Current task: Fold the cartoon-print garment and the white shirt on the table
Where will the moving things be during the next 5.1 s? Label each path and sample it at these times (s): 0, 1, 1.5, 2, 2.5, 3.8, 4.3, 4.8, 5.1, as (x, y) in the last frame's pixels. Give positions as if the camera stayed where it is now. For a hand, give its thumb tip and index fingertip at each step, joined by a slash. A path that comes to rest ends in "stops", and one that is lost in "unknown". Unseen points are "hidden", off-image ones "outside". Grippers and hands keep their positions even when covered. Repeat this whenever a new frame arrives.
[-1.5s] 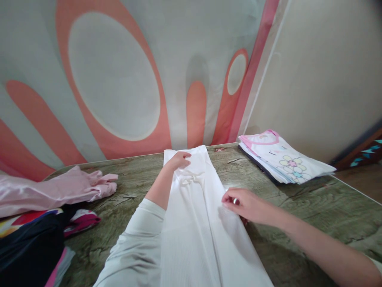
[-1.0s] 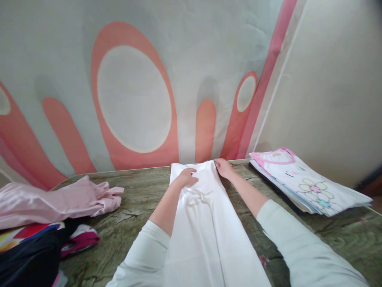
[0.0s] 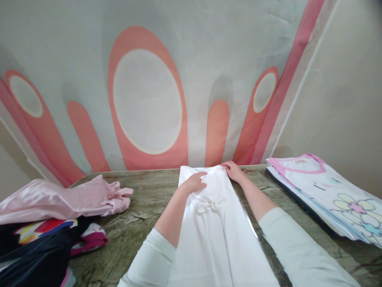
left hand: (205, 186)/(207, 175) (206, 185)/(209, 177) (204, 183)/(210, 178) (201, 185)/(205, 178) (200, 186)/(205, 178) (198, 195)/(197, 179) (193, 191)/(193, 182) (197, 200)/(201, 199) (192, 192)/(197, 193)
right hand: (226, 167)/(221, 166) (227, 168)/(220, 161) (223, 166)/(218, 165) (220, 166)/(215, 166) (223, 166)/(217, 166) (220, 212)/(217, 211) (223, 219)/(218, 217) (225, 213)/(218, 213) (224, 213)/(219, 219)

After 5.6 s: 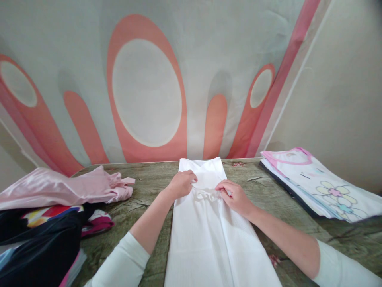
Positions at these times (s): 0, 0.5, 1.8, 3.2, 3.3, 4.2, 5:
left hand: (189, 184)/(197, 182) (205, 191)/(212, 193) (215, 200)/(219, 198) (194, 182)/(193, 174) (193, 181)/(192, 174) (193, 184)/(192, 184) (195, 178)/(193, 176)
right hand: (223, 191)/(216, 192) (222, 188)/(216, 181) (225, 186)/(220, 178) (217, 167)/(218, 162) (222, 165)/(222, 161) (217, 160)/(213, 156) (222, 159)/(216, 160)

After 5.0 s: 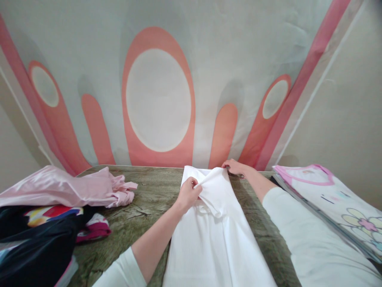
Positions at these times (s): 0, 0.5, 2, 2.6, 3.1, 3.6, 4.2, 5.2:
white shirt: (210, 226) (210, 226) (212, 244) (222, 242) (223, 249) (227, 257) (225, 256) (223, 258)
left hand: (200, 189)/(198, 187) (198, 189)/(203, 186) (207, 229)/(209, 209) (215, 222)/(217, 202) outside/(198, 261) outside outside outside
right hand: (230, 170)/(223, 170) (223, 169)/(222, 170) (229, 221)/(226, 206) (238, 210)/(232, 198) outside/(242, 260) (228, 242)/(220, 227) (209, 216)/(211, 204) (210, 217)/(208, 209)

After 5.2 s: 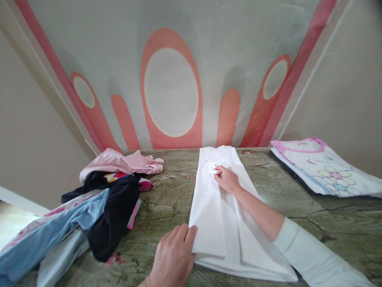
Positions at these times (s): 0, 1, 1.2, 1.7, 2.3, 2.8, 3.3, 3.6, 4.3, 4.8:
left hand: (184, 250)/(195, 235) (207, 261)/(201, 259) (199, 217)/(202, 217) (209, 212)/(208, 192) (208, 211)/(207, 192) (208, 214)/(216, 200) (211, 219)/(217, 201) (210, 219)/(216, 202) (225, 241)/(230, 215) (233, 278)/(238, 237)
right hand: (217, 175)/(215, 171) (216, 175)/(215, 172) (217, 173)/(215, 172) (220, 191)/(219, 189) (222, 199)/(220, 197) (222, 209)/(220, 201) (222, 230)/(218, 226) (230, 227)/(227, 230) (233, 197)/(231, 182) (238, 214)/(234, 193)

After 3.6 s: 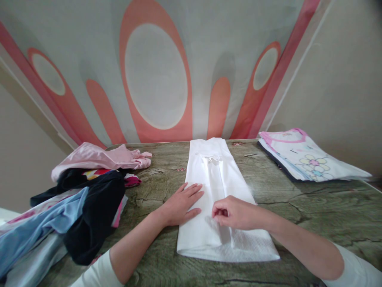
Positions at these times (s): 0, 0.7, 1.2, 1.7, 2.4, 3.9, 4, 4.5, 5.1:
white shirt: (215, 181) (215, 182) (215, 189) (214, 191) (214, 189) (213, 188) (213, 188) (212, 184) (210, 182)
left hand: (200, 211)/(206, 194) (214, 232)/(220, 207) (221, 267)/(226, 227) (217, 176)/(224, 167) (220, 174)/(221, 170) (210, 168)/(212, 160) (212, 172)/(212, 163) (190, 146)/(189, 144) (190, 141)/(189, 140)
right hand: (219, 217)/(216, 221) (222, 188)/(221, 173) (227, 205)/(223, 185) (232, 170)/(224, 165) (232, 169)/(223, 169) (226, 172)/(217, 171) (226, 173)/(217, 172) (231, 146)/(228, 144) (223, 140)/(221, 140)

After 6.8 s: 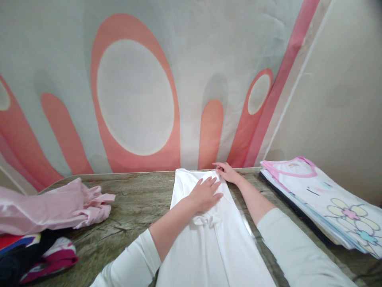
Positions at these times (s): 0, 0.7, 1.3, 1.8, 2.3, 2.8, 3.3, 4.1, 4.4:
right hand: (217, 170)/(213, 165) (214, 166)/(212, 166) (223, 162)/(220, 157) (219, 179)/(220, 170) (206, 194)/(204, 182) (207, 193)/(207, 178) (212, 186)/(211, 176) (209, 193)/(208, 180) (214, 190)/(214, 179)

